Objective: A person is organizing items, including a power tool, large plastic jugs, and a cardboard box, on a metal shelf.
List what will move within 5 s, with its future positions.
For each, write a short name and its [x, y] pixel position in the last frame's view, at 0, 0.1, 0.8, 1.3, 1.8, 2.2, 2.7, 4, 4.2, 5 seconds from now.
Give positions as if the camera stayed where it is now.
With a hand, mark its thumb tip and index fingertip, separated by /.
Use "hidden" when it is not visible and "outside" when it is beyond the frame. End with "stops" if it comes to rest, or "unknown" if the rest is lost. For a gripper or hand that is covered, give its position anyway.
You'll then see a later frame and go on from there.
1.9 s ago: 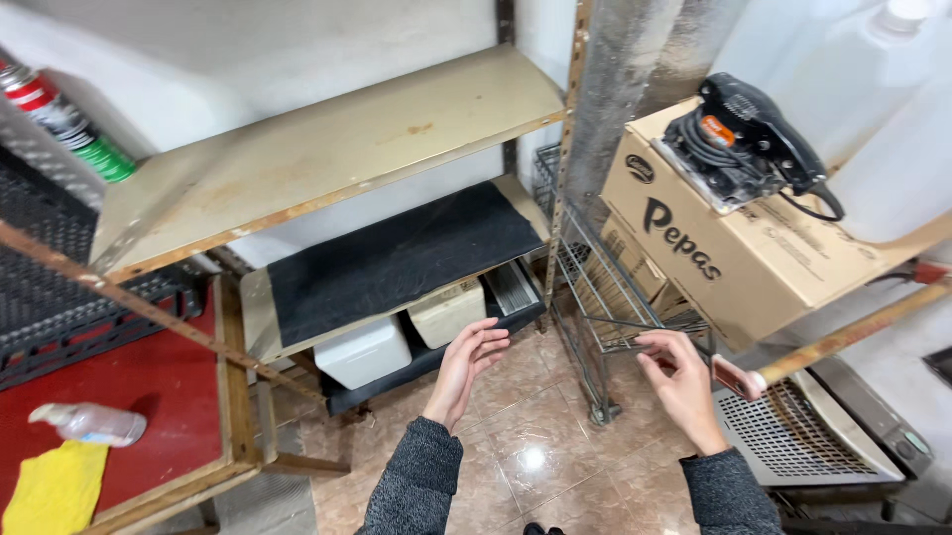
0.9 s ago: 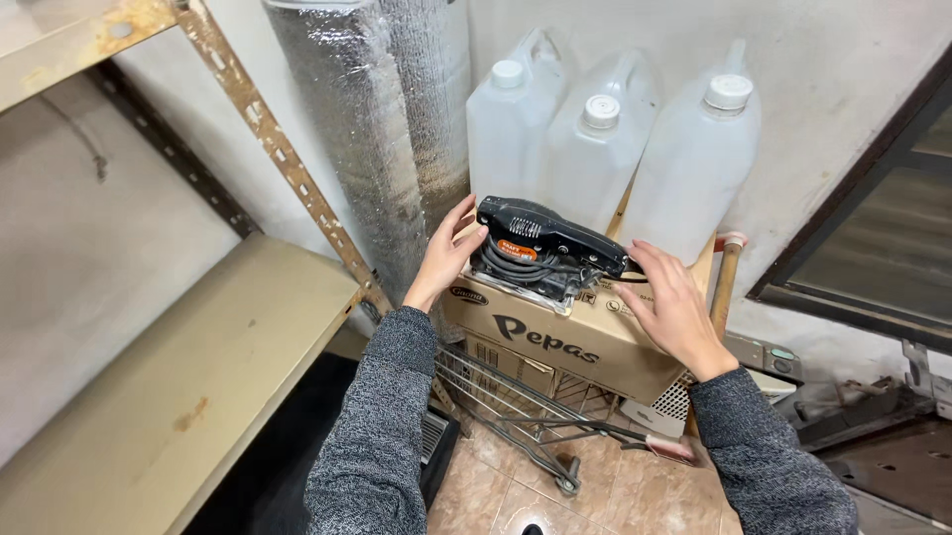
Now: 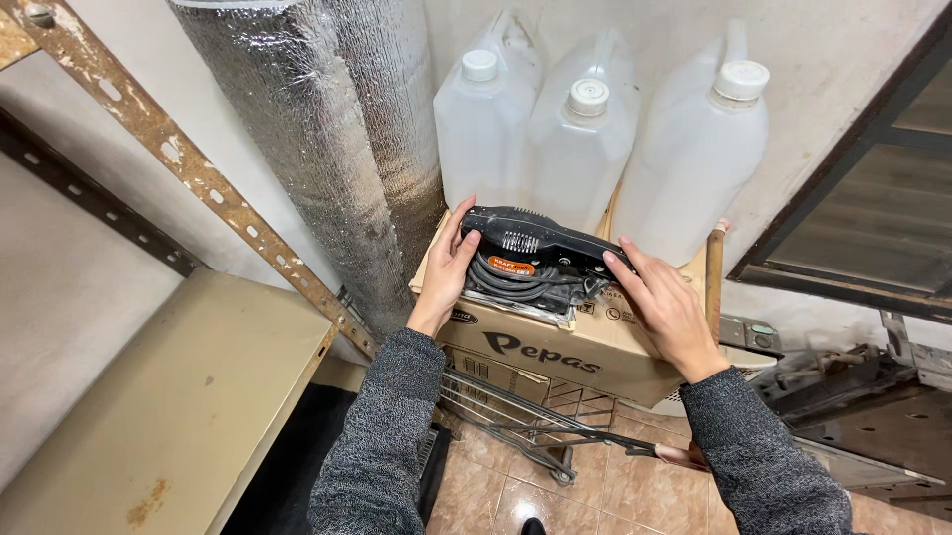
black electric sander: [533, 262] [533, 260] [465, 401] outside outside outside outside outside stops
left hand: [469, 230]/[464, 195] [465, 229]/[459, 192] [366, 402]/[330, 356] outside outside outside outside outside outside [680, 294]/[674, 232]
right hand: [615, 288]/[606, 255] [619, 282]/[610, 250] [567, 356]/[545, 342] outside outside outside outside outside [501, 524]/[476, 491] [768, 189]/[746, 177]

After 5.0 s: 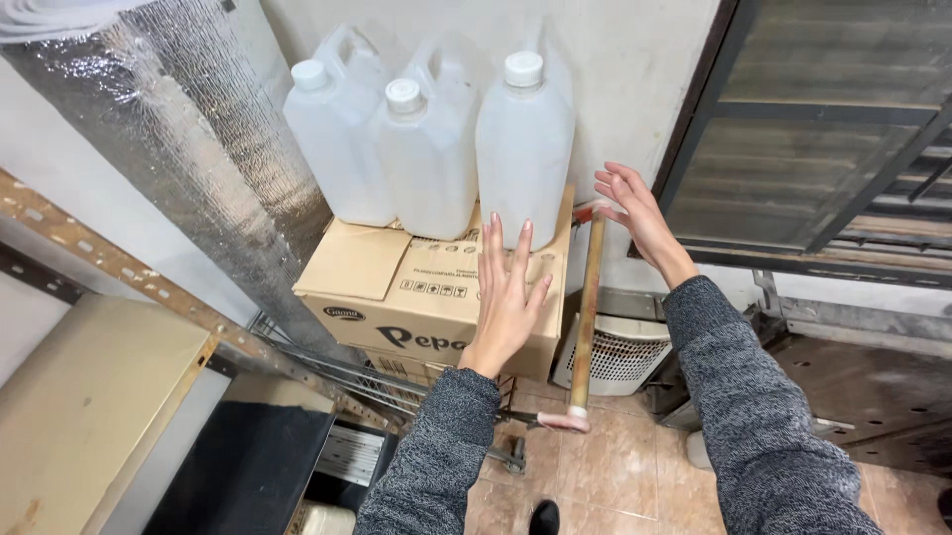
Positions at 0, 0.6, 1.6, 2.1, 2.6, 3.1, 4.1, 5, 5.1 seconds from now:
tall rounded white plastic jug: [525, 149] [532, 147] [342, 343] outside outside outside outside stops
left hand: [547, 276]/[529, 219] [557, 245]/[537, 195] [400, 481]/[285, 469] outside outside outside outside [476, 247]/[434, 197] [477, 236]/[434, 187]
right hand: [615, 172]/[606, 163] [579, 124]/[554, 128] [431, 393]/[417, 303] outside/[40, 519] outside outside [261, 474]/[248, 392] [516, 191]/[530, 146] [509, 158]/[522, 124]

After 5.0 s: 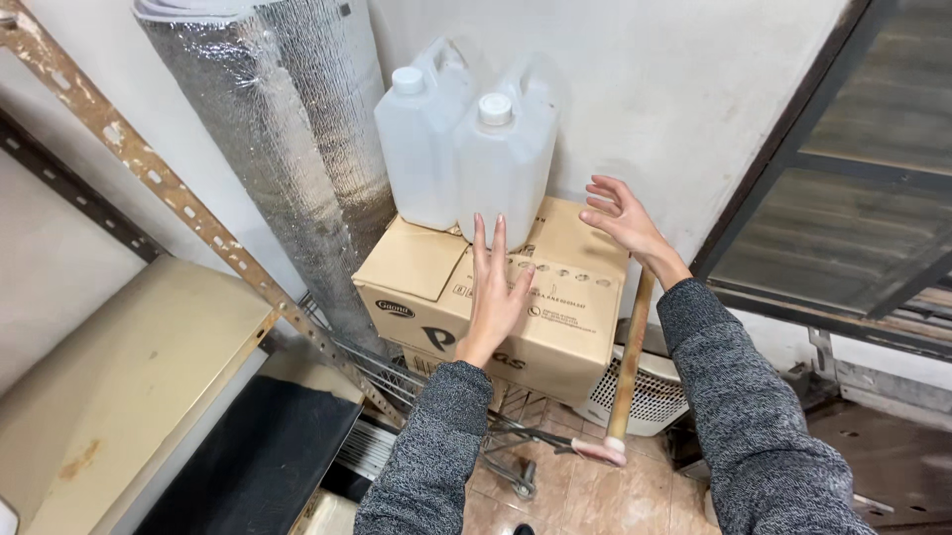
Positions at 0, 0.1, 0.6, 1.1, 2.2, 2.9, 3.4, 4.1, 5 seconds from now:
square white plastic jug: [506, 160] [506, 160] [510, 152] [505, 169] [65, 312] [54, 287] [42, 294] [45, 304] [45, 304]
square white plastic jug: [425, 141] [425, 141] [425, 141] [425, 141] [425, 141] [425, 141] [425, 141] [425, 141] [441, 119]
left hand: [532, 266]/[500, 212] [534, 255]/[500, 202] [531, 242]/[494, 192] [511, 251]/[465, 209] [117, 396]/outside [96, 356]/outside [98, 373]/outside [417, 322]/[375, 285] [469, 200]/[434, 154]
right hand: [576, 216]/[595, 174] [574, 183]/[590, 151] [549, 147]/[541, 131] [548, 216]/[554, 157] [175, 336]/[175, 252] [152, 305]/[147, 230] [164, 325]/[156, 249] [486, 247]/[489, 184] [481, 115]/[474, 109]

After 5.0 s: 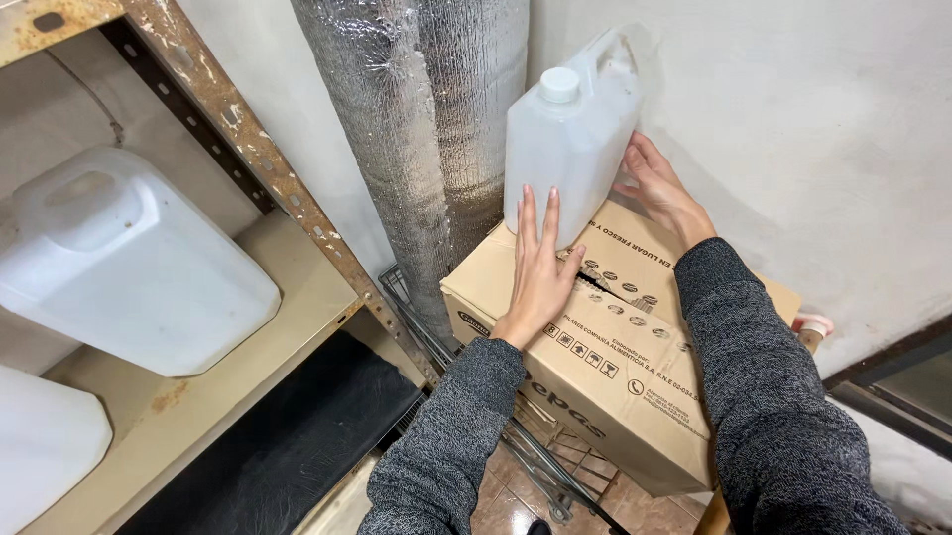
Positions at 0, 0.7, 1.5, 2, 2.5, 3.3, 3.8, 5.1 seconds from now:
square white plastic jug: [573, 141] [555, 167] outside hidden hidden hidden hidden hidden
left hand: [581, 248]/[552, 186] [566, 280]/[514, 221] outside unknown
right hand: [626, 138]/[619, 124] [605, 215]/[633, 146] outside unknown

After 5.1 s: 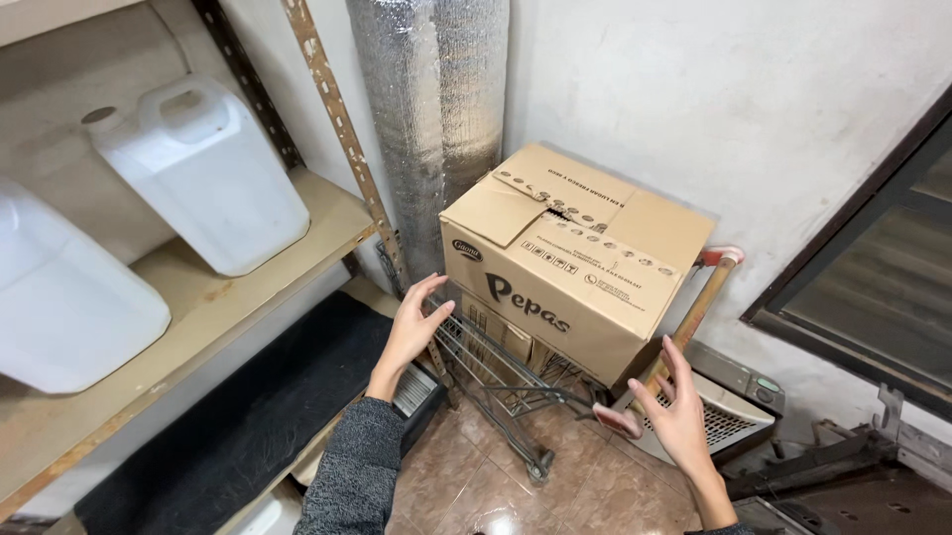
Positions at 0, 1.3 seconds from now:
large Pepas cardboard box: [573, 260] [583, 238]
left hand: [452, 302]/[447, 276] [463, 250]/[451, 222]
right hand: [634, 380]/[665, 335] [622, 350]/[697, 320]

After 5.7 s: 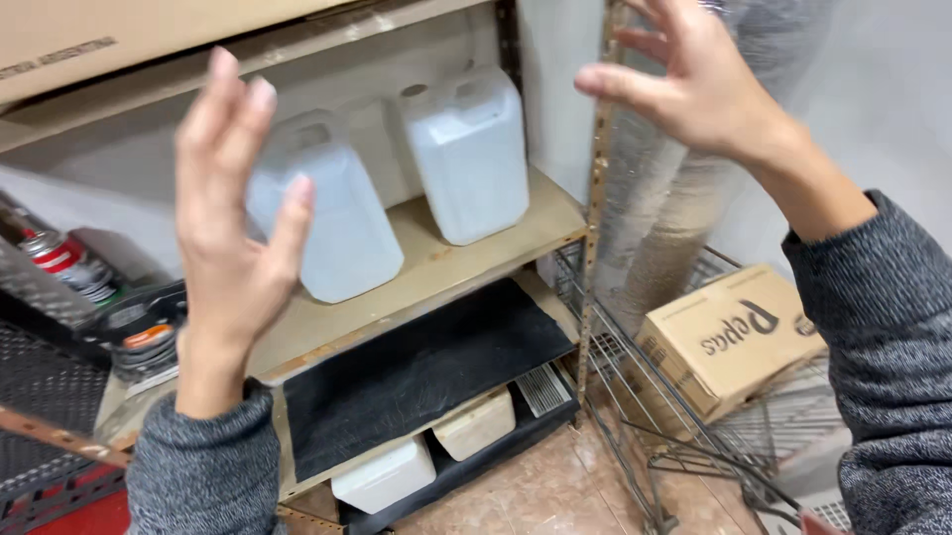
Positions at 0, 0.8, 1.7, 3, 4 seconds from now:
small Pepas cardboard box: [729, 342] [729, 342] [727, 340] [815, 239] [731, 287]
left hand: [301, 171]/[253, 95] [682, 366]/[691, 337] [704, 311]/[702, 292] [760, 204]/[765, 132] [675, 244]/[682, 189]
right hand: [611, 113]/outside [861, 398]/[885, 364] [755, 334]/[801, 360] [913, 309]/outside [686, 513]/[680, 491]

